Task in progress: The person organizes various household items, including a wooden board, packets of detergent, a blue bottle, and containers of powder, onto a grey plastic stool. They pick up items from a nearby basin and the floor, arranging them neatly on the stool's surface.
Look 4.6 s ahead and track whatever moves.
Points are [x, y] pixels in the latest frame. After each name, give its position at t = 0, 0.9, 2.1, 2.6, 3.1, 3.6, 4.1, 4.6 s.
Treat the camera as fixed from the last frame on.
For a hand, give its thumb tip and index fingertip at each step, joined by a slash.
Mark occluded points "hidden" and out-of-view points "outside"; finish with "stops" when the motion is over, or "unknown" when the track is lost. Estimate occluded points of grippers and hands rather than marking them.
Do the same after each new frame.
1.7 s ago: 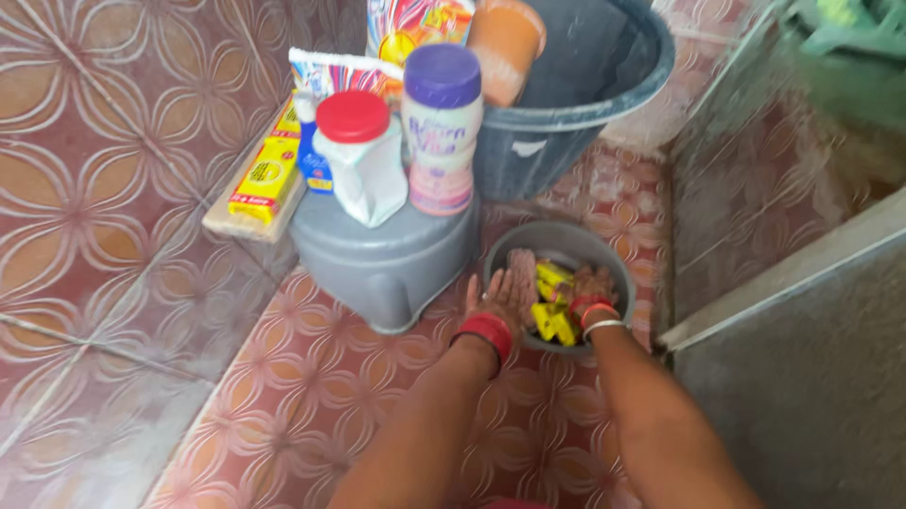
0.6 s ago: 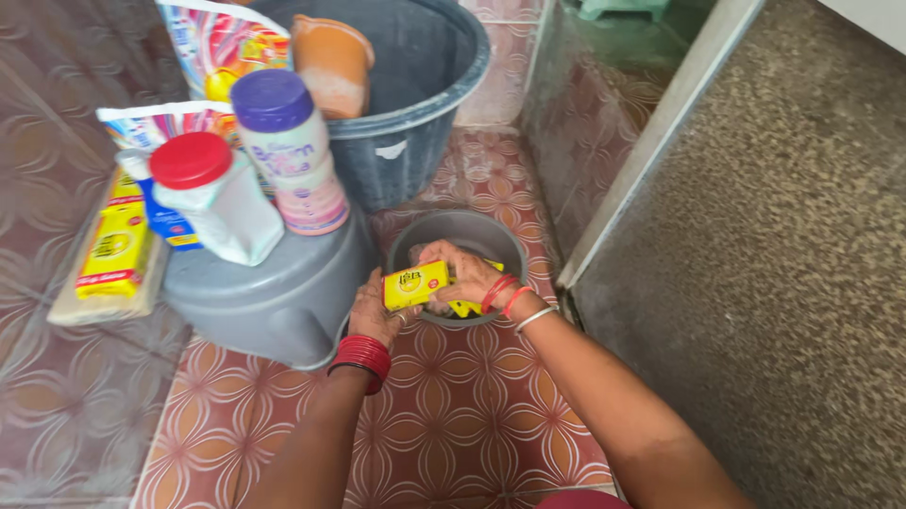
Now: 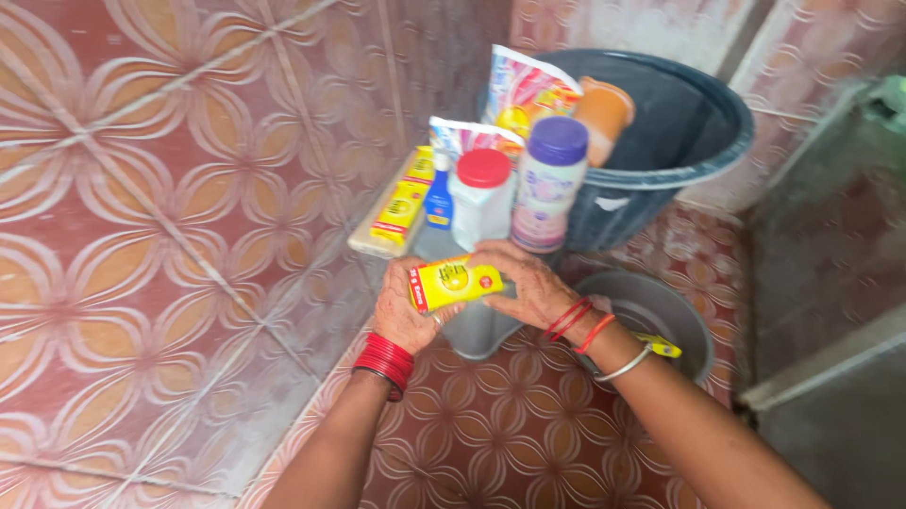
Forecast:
yellow detergent soap packet: [457, 281] [407, 151] [420, 163] [417, 170] stops
yellow detergent soap packet: [657, 345] [657, 345] [657, 345] [657, 345] [657, 345] [657, 345] [657, 345] [636, 346]
left hand: [462, 307]/[420, 265] [418, 164]/[376, 155] [376, 146]/[404, 167] [360, 160]/[364, 143] [443, 199]/[431, 162] [542, 266]/[542, 223] [606, 374]/[631, 341] [627, 368]/[618, 336]
right hand: [490, 303]/[476, 261] [426, 253]/[424, 240] [389, 225]/[404, 190] [394, 229]/[394, 185] [478, 221]/[471, 176] [608, 233]/[604, 188] [686, 338]/[675, 325] [637, 361]/[650, 342]

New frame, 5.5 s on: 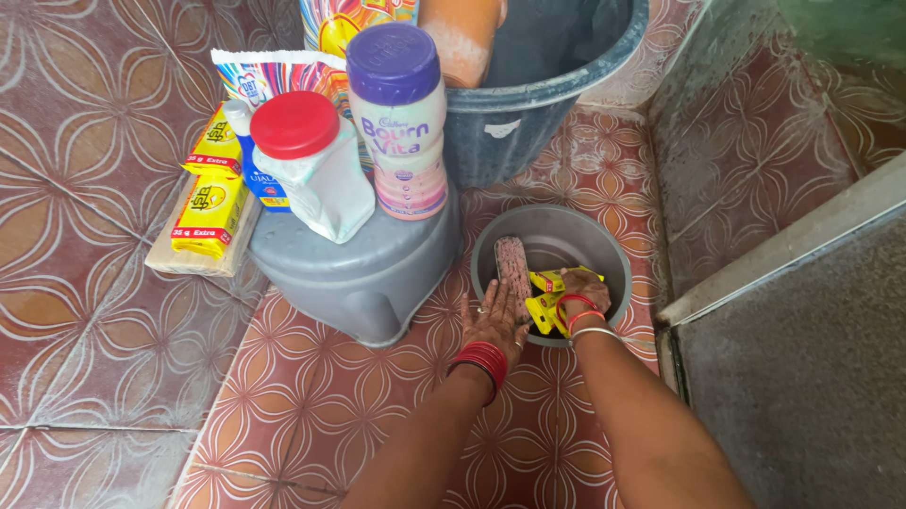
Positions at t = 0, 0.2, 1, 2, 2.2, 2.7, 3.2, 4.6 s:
yellow detergent soap packet: [558, 280] [560, 277] [541, 228] [447, 196] [337, 171] [101, 172] [190, 195] [223, 191]
left hand: [524, 326]/[512, 290] [520, 325]/[508, 290] [512, 244]/[494, 227] [460, 204]/[447, 159] [373, 178]/[371, 136] [113, 169]/[143, 162] [195, 192]/[214, 196] [208, 215]/[211, 210]
right hand: [564, 272]/[571, 278] [565, 270]/[574, 273] [559, 220]/[560, 205] [504, 184]/[507, 162] [414, 157]/[413, 122] [215, 202]/[202, 182] [241, 262]/[241, 201] [245, 254]/[237, 196]

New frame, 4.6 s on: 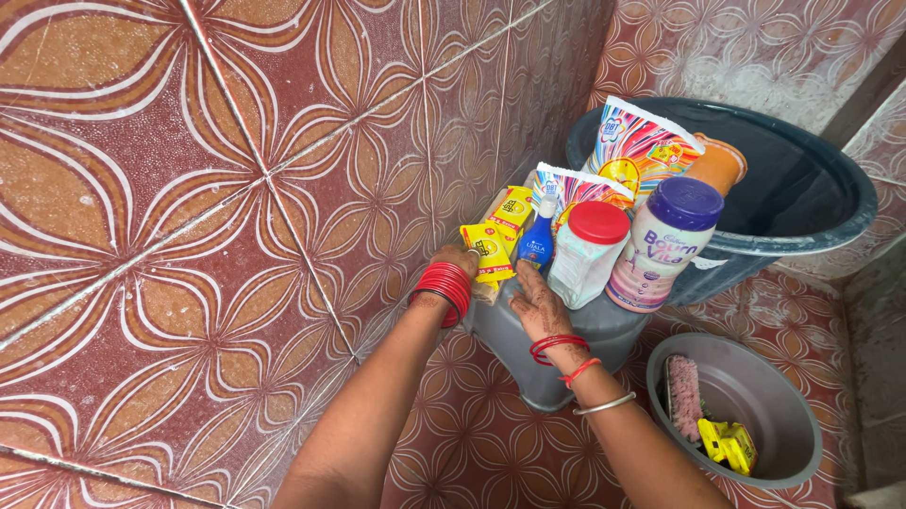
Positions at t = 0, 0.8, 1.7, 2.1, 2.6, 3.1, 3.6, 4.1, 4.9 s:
yellow detergent soap packet: [487, 252] [490, 253] [504, 251] [505, 251] [508, 251] [499, 246] [490, 241] [488, 236] [479, 244]
left hand: [467, 264]/[464, 260] [470, 247]/[461, 244] [476, 237]/[475, 234] [473, 231]/[475, 230] [471, 231]/[470, 225] [464, 237]/[463, 236] [462, 233]/[462, 237] [452, 217]/[450, 220] [582, 369]/[601, 323]
right hand: [513, 303]/[521, 262] [531, 284]/[523, 255] [528, 228]/[497, 209] [507, 222]/[489, 197] [504, 193]/[504, 190] [477, 269]/[511, 244] [478, 262]/[505, 235] [504, 262]/[522, 240] [609, 364]/[635, 327]

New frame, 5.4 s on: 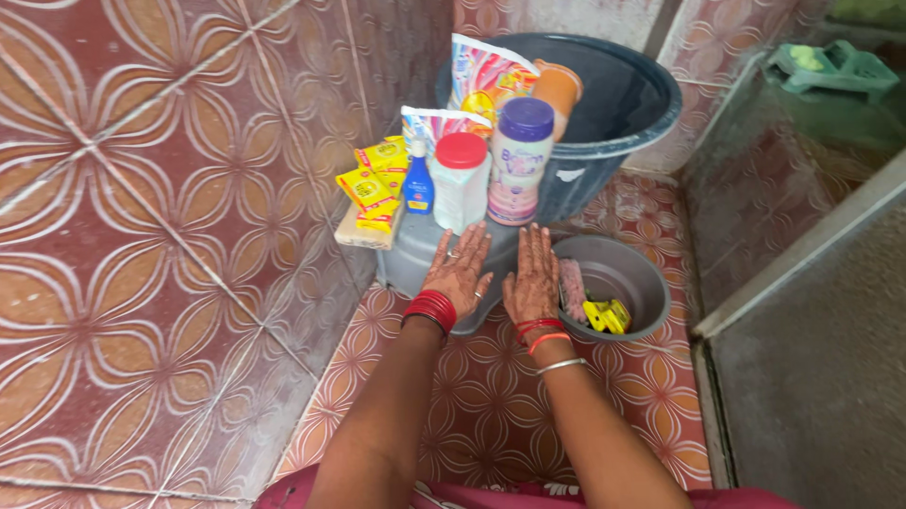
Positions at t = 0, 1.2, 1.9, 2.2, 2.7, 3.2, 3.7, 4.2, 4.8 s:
yellow detergent soap packet: [614, 315] [606, 308] [612, 311] [612, 310] [609, 308] [613, 303] [615, 284] [604, 256] [486, 200]
left hand: [489, 276]/[487, 233] [566, 317]/[563, 289] [565, 305]/[551, 280] [562, 304]/[551, 278] [562, 302]/[549, 277] [553, 312]/[552, 280] [561, 300]/[562, 264] [581, 286]/[585, 229] [460, 238]/[462, 207]
right hand: [510, 274]/[526, 227] [597, 313]/[603, 308] [616, 314]/[614, 308] [601, 315]/[604, 307] [601, 316]/[606, 321] [616, 316]/[606, 306] [633, 282]/[634, 275] [638, 252]/[627, 239] [533, 193]/[511, 175]

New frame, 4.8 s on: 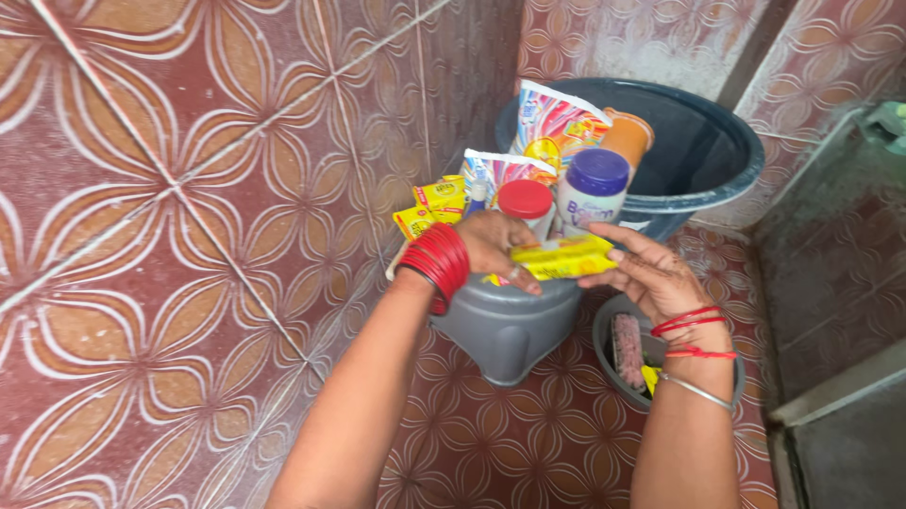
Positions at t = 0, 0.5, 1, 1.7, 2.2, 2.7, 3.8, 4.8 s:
yellow detergent soap packet: [563, 257] [431, 193] [423, 183] [428, 187] [423, 191] [420, 204] stops
left hand: [531, 294]/[533, 259] [432, 212]/[401, 192] [436, 203]/[404, 191] [439, 210]/[404, 191] [408, 205]/[396, 188] [403, 242]/[407, 200] [495, 321]/[479, 271] [607, 376]/[608, 331]
right hand: [616, 256]/[592, 233] [476, 259]/[467, 251] [441, 281]/[441, 236] [451, 293]/[449, 249] [445, 295]/[447, 246] [446, 300]/[446, 249] [509, 325]/[515, 275] [604, 383]/[652, 360]

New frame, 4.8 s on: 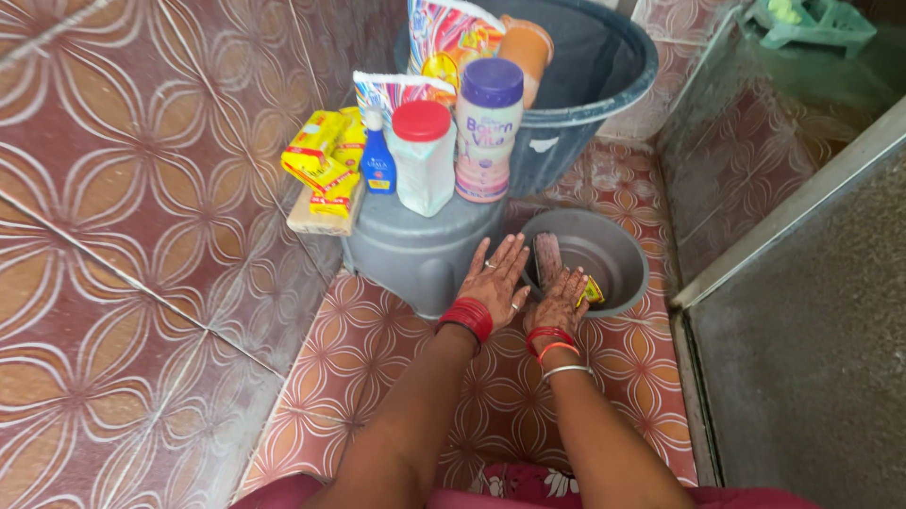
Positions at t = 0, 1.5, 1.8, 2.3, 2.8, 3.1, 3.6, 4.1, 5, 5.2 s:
yellow detergent soap packet: [589, 290] [598, 277] [601, 245] [570, 210] [417, 152] [289, 117] [295, 136] [295, 141] [342, 135] [338, 135]
left hand: [526, 290]/[523, 247] [537, 272]/[530, 245] [541, 257]/[539, 221] [557, 248]/[558, 190] [412, 190]/[423, 137] [299, 141]/[266, 132] [299, 149]/[279, 168] [285, 125]/[311, 130] [293, 149]/[319, 163] [288, 149]/[317, 158]
right hand: [531, 299]/[571, 270] [588, 284]/[604, 274] [620, 238]/[628, 235] [600, 198]/[582, 184] [476, 145]/[457, 140] [410, 178]/[401, 172] [343, 217]/[339, 210] [302, 170]/[305, 165] [347, 148]/[352, 147] [338, 150]/[343, 147]

